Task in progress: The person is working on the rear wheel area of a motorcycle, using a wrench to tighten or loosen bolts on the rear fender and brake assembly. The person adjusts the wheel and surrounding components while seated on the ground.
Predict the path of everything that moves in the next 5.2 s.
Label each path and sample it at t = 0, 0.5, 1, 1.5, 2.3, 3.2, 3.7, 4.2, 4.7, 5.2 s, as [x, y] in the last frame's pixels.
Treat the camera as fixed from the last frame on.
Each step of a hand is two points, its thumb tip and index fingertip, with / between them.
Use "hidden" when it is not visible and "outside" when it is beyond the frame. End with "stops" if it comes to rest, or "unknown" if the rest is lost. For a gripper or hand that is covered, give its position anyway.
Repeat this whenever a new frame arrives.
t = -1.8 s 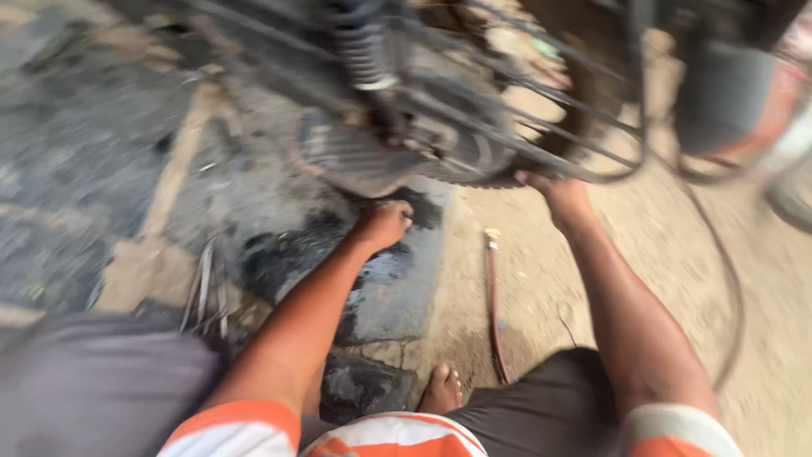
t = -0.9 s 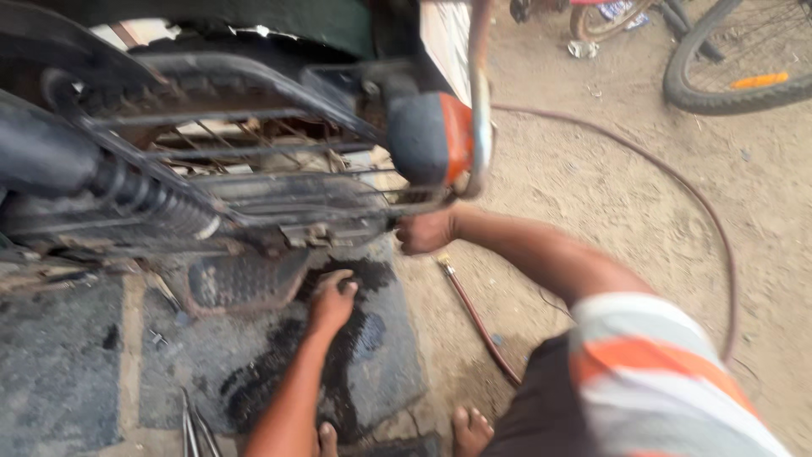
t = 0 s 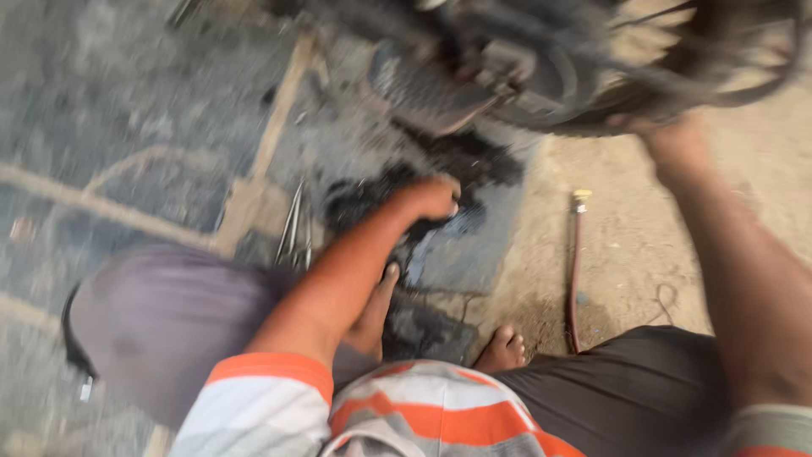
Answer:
metal tire lever: [289, 223] [289, 223] [295, 219] [408, 186] [455, 185] [455, 150] [478, 143] [522, 158] [569, 170] [540, 196]
spoked motorcycle rear wheel: [533, 32] [535, 39] [541, 49] [535, 39] [526, 19] outside outside outside outside outside
left hand: [452, 211]/[451, 197] [295, 218]/[284, 216] [281, 209]/[273, 210] [421, 182]/[420, 174] [459, 176]/[458, 172] [475, 136]/[466, 138] [484, 133]/[481, 123] [518, 149]/[513, 148] [576, 154]/[574, 157] [545, 179]/[528, 181]
right hand: [615, 128]/[623, 118] [644, 112]/[703, 73] [643, 121]/[690, 87] [630, 118]/[670, 69] [618, 110]/[666, 58] [658, 87]/[693, 36] [723, 35]/[655, 38] [726, 21]/[657, 26] [719, 23]/[653, 39] [590, 181]/[578, 181]

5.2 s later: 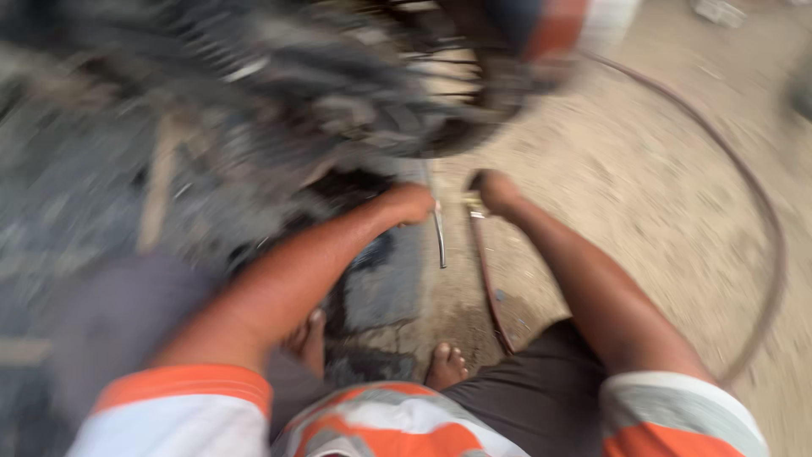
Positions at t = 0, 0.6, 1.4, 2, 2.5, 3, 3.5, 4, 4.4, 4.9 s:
metal tire lever: [435, 213] [394, 214] [337, 215] [337, 215] [337, 215] [337, 215] [341, 209] [341, 204] [346, 220] [381, 205]
spoked motorcycle rear wheel: [349, 70] [349, 70] [349, 70] [349, 70] [349, 70] [349, 70] [336, 27] [335, 17] [334, 17] [322, 32]
left hand: [440, 196]/[426, 201] [4, 316]/outside outside [278, 452]/outside [23, 294]/[34, 293] [169, 337]/[179, 316] [355, 252]/[355, 248] [349, 211]/[338, 204] [356, 218]/[341, 213] [385, 204]/[377, 198]
right hand: [479, 188]/[470, 190] [513, 173]/[506, 163] [523, 143]/[531, 138] [536, 140]/[545, 129] [513, 158]/[535, 143] [512, 182]/[533, 166] [494, 152]/[536, 104] [520, 93]/[505, 82] [514, 101]/[510, 94] [480, 79]/[505, 41]

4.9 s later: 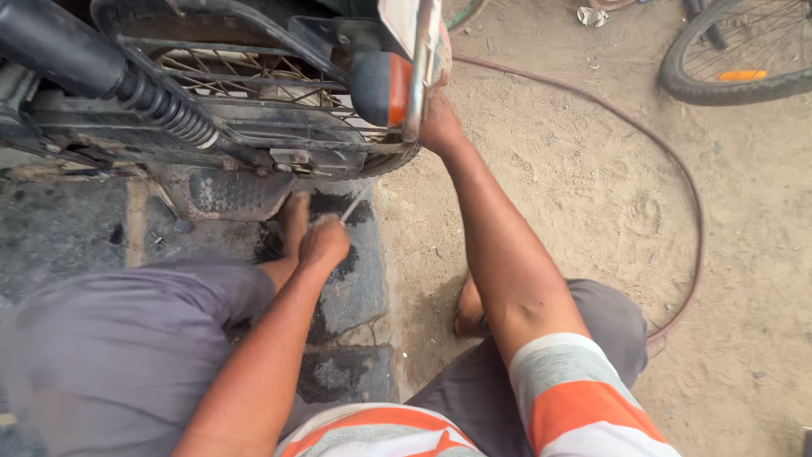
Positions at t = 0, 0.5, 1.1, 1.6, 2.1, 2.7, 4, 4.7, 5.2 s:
metal tire lever: [340, 222] [323, 211] [391, 261] [345, 208] [315, 211] [377, 207] [351, 196] stops
spoked motorcycle rear wheel: [260, 102] [268, 94] [267, 101] [265, 99] [265, 100] [261, 89] [254, 91] [255, 79] [264, 87]
left hand: [342, 221]/[335, 217] [335, 204]/[336, 184] [389, 243]/[395, 238] [342, 223]/[339, 210] [339, 207]/[337, 202] [385, 194]/[381, 202] [363, 195]/[355, 179] [358, 183]/[356, 187] [358, 186]/[356, 181]
right hand: [398, 109]/[412, 76] [387, 134]/[419, 96] [388, 137]/[420, 97] [388, 147]/[418, 106] [387, 150]/[413, 108] [390, 148]/[411, 97] [413, 80]/[408, 81] [416, 71]/[411, 71] [406, 80]/[412, 71]

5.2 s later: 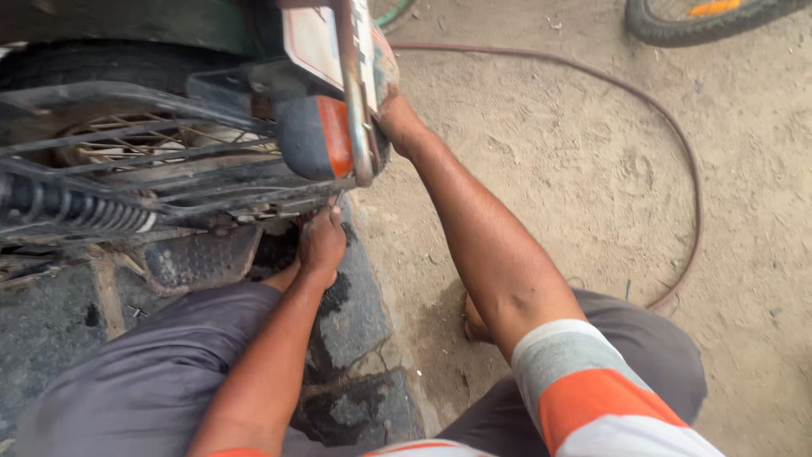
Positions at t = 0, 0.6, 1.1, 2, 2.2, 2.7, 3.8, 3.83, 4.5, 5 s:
metal tire lever: [327, 218] [311, 232] [312, 229] [381, 219] [436, 173] hidden [303, 234] [304, 235] [313, 247] [405, 207]
spoked motorcycle rear wheel: [197, 146] [195, 151] [197, 153] [195, 154] [191, 165] [198, 166] [207, 158] [207, 156] [213, 162] [206, 163]
left hand: [334, 210]/[331, 204] [316, 241]/[302, 236] [323, 215]/[322, 209] [391, 202]/[393, 203] [436, 160]/[442, 159] [478, 187]/[487, 190] [319, 215]/[321, 221] [320, 213]/[322, 222] [336, 222]/[331, 226] [397, 189]/[406, 191]
right hand: [357, 93]/[363, 78] [374, 81]/[362, 83] [367, 93]/[363, 86] [370, 87]/[356, 84] [368, 91]/[356, 87] [375, 107]/[369, 109] [375, 73]/[343, 91] [375, 76]/[343, 93] [361, 128]/[352, 119] [350, 133]/[341, 113]

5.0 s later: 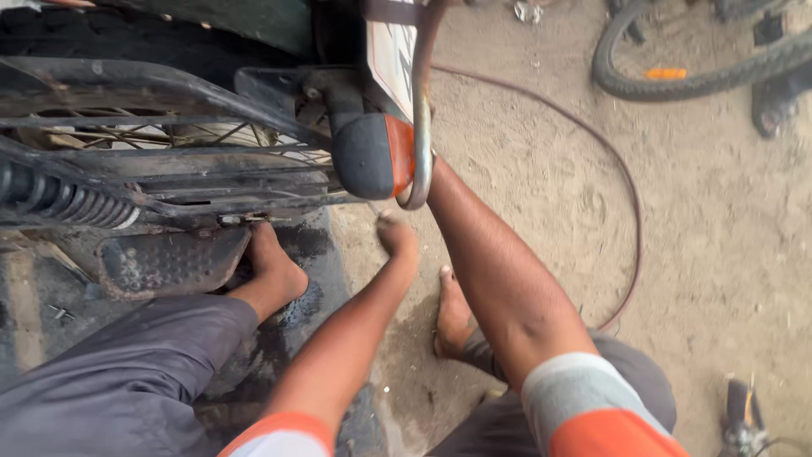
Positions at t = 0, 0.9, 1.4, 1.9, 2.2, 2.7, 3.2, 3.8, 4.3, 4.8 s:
metal tire lever: [387, 218] [445, 248] [310, 334] [349, 320] [326, 299] [288, 252] [305, 230] [343, 222] [362, 244] [287, 216]
spoked motorcycle rear wheel: [184, 150] [195, 150] [209, 134] [238, 139] [207, 139] [186, 143] [187, 145] [179, 147] [161, 150] [175, 143]
left hand: [382, 200]/[389, 202] [463, 249]/[464, 248] [327, 325]/[330, 338] [361, 323]/[355, 327] [326, 309]/[323, 298] [303, 238]/[298, 241] [319, 225]/[312, 214] [350, 228]/[348, 226] [372, 244]/[375, 246] [322, 189]/[312, 199]
right hand: [349, 139]/[340, 117] [378, 110]/[361, 100] [398, 118]/[393, 115] [404, 117]/[396, 125] [397, 130]/[398, 130] [402, 86]/[368, 84] [376, 92]/[362, 79] [381, 81]/[345, 87] [385, 82]/[360, 87] [376, 89]/[358, 83]

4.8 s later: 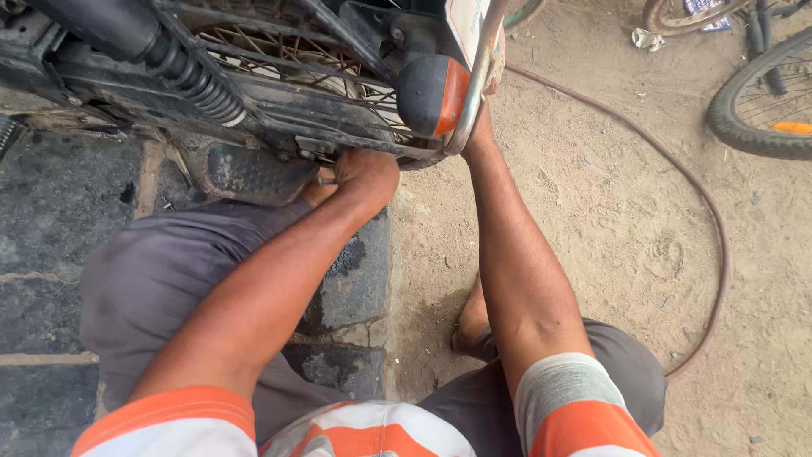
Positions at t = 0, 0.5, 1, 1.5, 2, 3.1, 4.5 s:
metal tire lever: [355, 175] [411, 203] [465, 187] [470, 195] [455, 191] [478, 208] [472, 236]
spoked motorcycle rear wheel: [285, 89] [273, 94] [271, 96] [277, 96] [279, 98] [279, 98] [289, 95]
left hand: [391, 159]/[380, 167] [411, 198]/[411, 209] [492, 181]/[504, 186] [486, 180]/[497, 182] [466, 194]/[460, 209] [406, 154]/[395, 132] [482, 232]/[487, 238]
right hand: [464, 76]/[449, 70] [469, 72]/[448, 71] [468, 74]/[452, 80] [475, 95]/[462, 97] [451, 183]/[466, 208] [458, 198]/[463, 201] [441, 163]/[449, 141]

